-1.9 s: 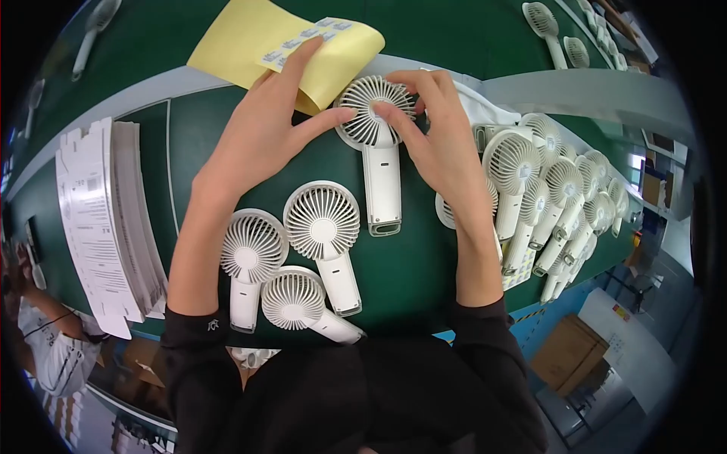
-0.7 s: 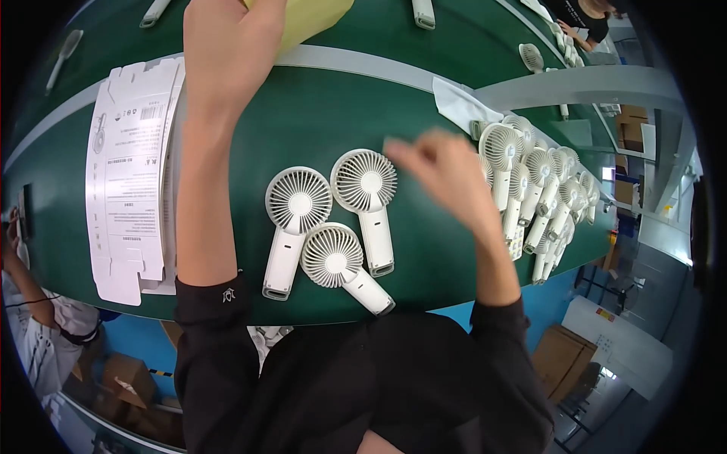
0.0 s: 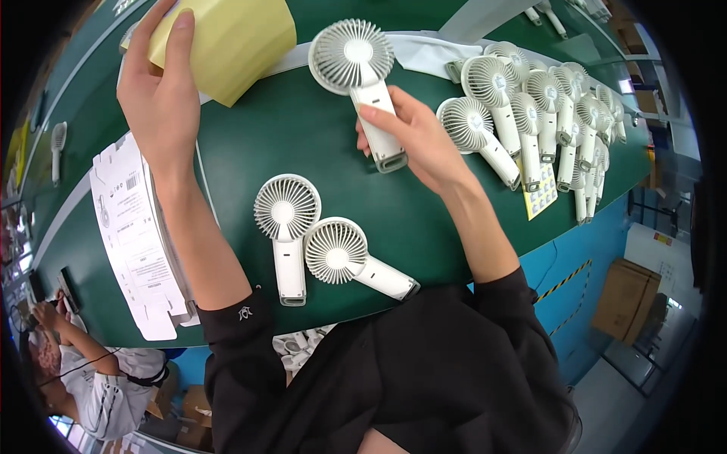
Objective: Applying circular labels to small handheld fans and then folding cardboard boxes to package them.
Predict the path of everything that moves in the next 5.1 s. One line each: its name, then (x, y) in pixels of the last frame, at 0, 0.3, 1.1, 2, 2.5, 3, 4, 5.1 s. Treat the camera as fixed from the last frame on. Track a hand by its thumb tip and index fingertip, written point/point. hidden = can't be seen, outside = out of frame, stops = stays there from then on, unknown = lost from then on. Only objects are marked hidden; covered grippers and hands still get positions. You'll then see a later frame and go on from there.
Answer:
yellow label backing sheet: (233, 43) (222, 49) (226, 35) (276, 40) (277, 23) (288, 41) (296, 44) (227, 7)
white handheld fan: (365, 89) (343, 70) (337, 80) (323, 123) (323, 123) (328, 130) (318, 122) (344, 9)
small round label: hidden hidden hidden (271, 40) (297, 33) (320, 103) (320, 102) hidden
left hand: (185, 14)/outside (180, 18)/(170, 3) (211, 25)/(203, 6) (272, 50)/(270, 21) (286, 66)/(255, 15) (302, 93)/(268, 50) (306, 80)/(270, 45) (231, 26)/(191, 11)
right hand: (362, 108)/(361, 112) (344, 83)/(333, 89) (334, 100)/(333, 101) (298, 38)/(293, 10) (314, 43)/(313, 27) (326, 101)/(329, 93) (326, 96)/(329, 89) (347, 29)/(373, 19)

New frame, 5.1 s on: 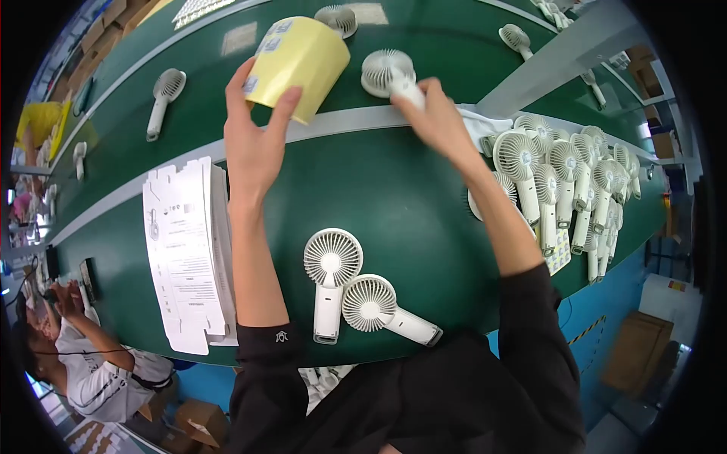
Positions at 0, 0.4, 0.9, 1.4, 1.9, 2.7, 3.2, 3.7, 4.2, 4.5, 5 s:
yellow label backing sheet: (299, 68) (253, 75) (264, 90) (280, 93) (399, 91) (425, 90) (324, 85) (292, 134) (296, 138) stops
white handheld fan: (396, 83) (500, 52) stops
white handheld fan: (336, 22) (340, 33) (360, 61) (434, 95) (384, 126) (376, 107) (418, 126) (414, 172) (382, 194) stops
left hand: (303, 89)/(263, 61) (237, 85)/(217, 59) (247, 93)/(230, 63) (298, 106)/(313, 89) (387, 133)/(383, 112) (396, 121)/(388, 102) (298, 86)/(305, 68) (281, 152)/(272, 118) (287, 155)/(279, 119) (279, 153)/(270, 117) (285, 156)/(275, 119)
right hand: (396, 98)/(418, 88) (329, 45)/(355, 45) (356, 73)/(362, 77) (419, 104)/(404, 105) (384, 149)/(362, 145) (361, 159)/(363, 134) (398, 150)/(390, 142) (403, 182)/(400, 180) (384, 204)/(399, 200) (383, 204)/(394, 199) (378, 211)/(390, 205)

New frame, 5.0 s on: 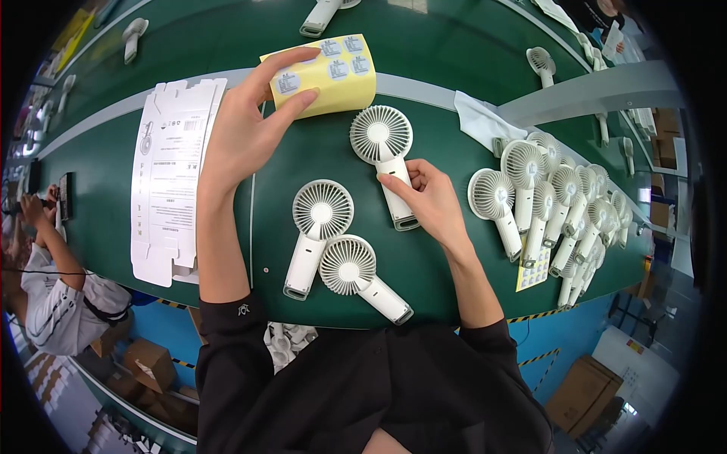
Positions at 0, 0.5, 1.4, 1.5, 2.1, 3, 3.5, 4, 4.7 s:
yellow label backing sheet: (326, 78) (341, 82) (287, 111) (296, 119) (306, 135) (300, 99) (251, 118) (267, 142) (285, 135)
white handheld fan: (389, 162) (386, 161) (386, 161) (386, 161) (387, 155) (400, 160) (385, 83) (453, 28) (464, 27)
white handheld fan: (325, 11) (325, 11) (325, 11) (325, 11) (325, 11) (325, 11) (325, 11) (325, 11) (455, 101)
small round label: hidden hidden (414, 94) (404, 105) (388, 132) (394, 128) hidden hidden hidden
left hand: (315, 92)/(316, 55) (326, 102)/(333, 70) (215, 62)/(217, 40) (228, 65)/(232, 46) (290, 99)/(305, 86) (268, 59)/(277, 37) (260, 30)/(276, 24) (272, 60)/(271, 46) (316, 78)/(272, 60)
right hand: (383, 177)/(394, 175) (390, 142)/(407, 121) (428, 89)/(425, 85) (416, 102)/(414, 98) (394, 130)/(398, 126) (394, 114)/(400, 99) (365, 89)/(396, 72) (440, 29)/(463, 37) (430, 96)/(414, 97)

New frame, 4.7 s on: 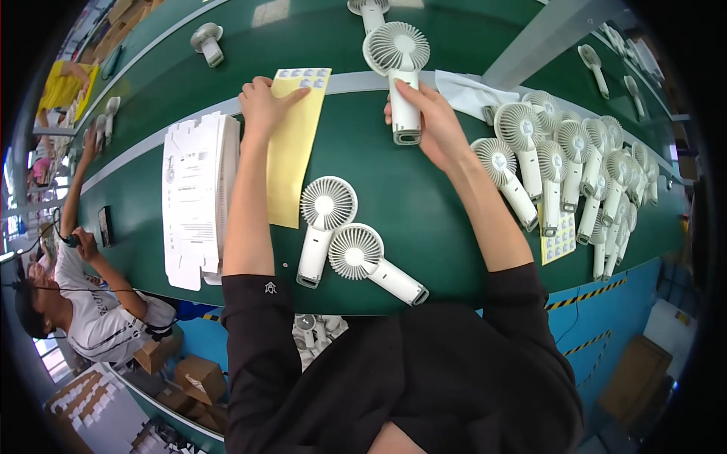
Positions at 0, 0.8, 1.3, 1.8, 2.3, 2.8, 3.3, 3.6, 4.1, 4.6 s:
yellow label backing sheet: (293, 148) (246, 118) (259, 123) (245, 138) (261, 143) (257, 140) (258, 141) (257, 141) (240, 134) (234, 122)
white handheld fan: (401, 77) (386, 121) (347, 124) (347, 124) (347, 124) (370, 130) (365, 126) (358, 123) (354, 123) (269, 24)
small round label: hidden hidden (275, 69) (260, 75) (302, 60) (374, 107) (373, 108) (371, 107) (372, 106) hidden
small round label: hidden hidden hidden hidden hidden (276, 68) (275, 69) (274, 70) (248, 63) (236, 56)
left hand: (308, 92)/(267, 84) (208, 74)/(184, 45) (256, 82)/(253, 49) (238, 88)/(243, 74) (249, 82)/(249, 65) (242, 81)/(243, 63) (241, 82)/(241, 66) (240, 82)/(240, 66) (218, 78)/(218, 60) (203, 78)/(200, 61)
right hand: (400, 81)/(390, 87) (380, 132)/(386, 136) (293, 75)/(291, 47) (267, 86)/(262, 58) (311, 70)/(312, 60) (380, 104)/(382, 101) (379, 104)/(382, 101) (374, 105)/(375, 98) (373, 135)/(398, 89) (291, 30)/(310, 12)

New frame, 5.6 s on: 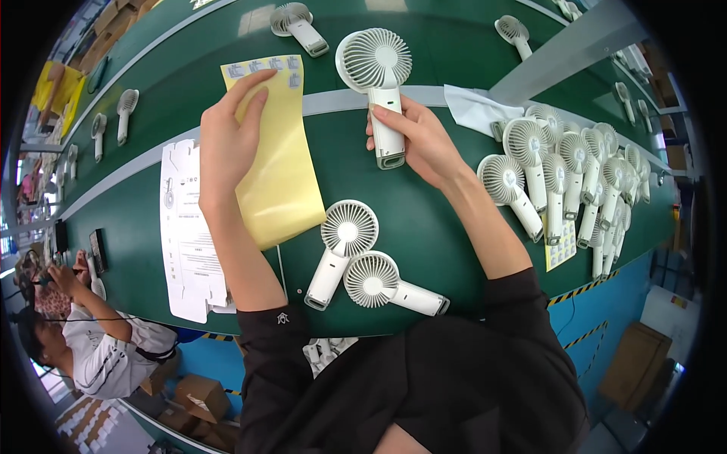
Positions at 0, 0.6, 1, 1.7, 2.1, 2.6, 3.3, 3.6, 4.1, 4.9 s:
yellow label backing sheet: (276, 153) (288, 150) (291, 142) (291, 135) (273, 113) (296, 163) (292, 158) (300, 147) (315, 160) (323, 155)
white handheld fan: (381, 91) (380, 146) (376, 157) (376, 157) (376, 157) (377, 158) (375, 160) (380, 154) (367, 105) (428, 22)
small round label: (294, 81) (320, 86) (328, 96) (317, 89) (344, 79) (372, 128) (370, 129) (373, 125) hidden hidden
left hand: (263, 90)/(272, 72) (289, 99)/(281, 73) (295, 105)/(288, 94) (285, 99)/(277, 95) (249, 85)/(246, 82) (290, 114)/(280, 99) (283, 118)/(266, 101) (284, 107)/(268, 90) (318, 122)/(294, 102) (319, 121)/(280, 95)
right hand: (376, 106)/(368, 107) (370, 165)/(384, 163) (369, 130)/(381, 111) (321, 99)/(325, 78) (356, 89)/(359, 78) (377, 124)/(381, 119) (367, 129)/(373, 112) (387, 109)/(407, 100) (365, 121)/(384, 100) (216, 73)/(231, 75)

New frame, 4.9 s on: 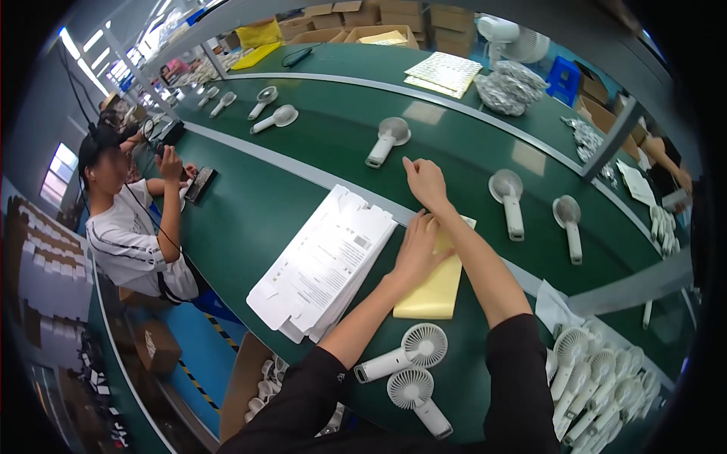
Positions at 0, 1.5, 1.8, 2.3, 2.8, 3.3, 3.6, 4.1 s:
yellow label backing sheet: (435, 278) (446, 258) (457, 270) (469, 286) (463, 295) (468, 295) (466, 281) (450, 263)
white handheld fan: (387, 141) (544, 298) (532, 302) (504, 328) stops
left hand: (449, 252)/(436, 214) (444, 227)/(452, 206) (452, 247)/(463, 222) (471, 272)/(482, 256) (471, 274)/(481, 261) (472, 278)/(483, 264) (466, 266)/(477, 254) (454, 241)/(464, 231)
right hand: (402, 159)/(409, 168) (522, 292)/(510, 292) (502, 304)/(497, 301) (497, 318)/(513, 308) (488, 281)/(488, 270) (497, 275)/(503, 263) (510, 275)/(511, 268) (485, 302)/(499, 280)

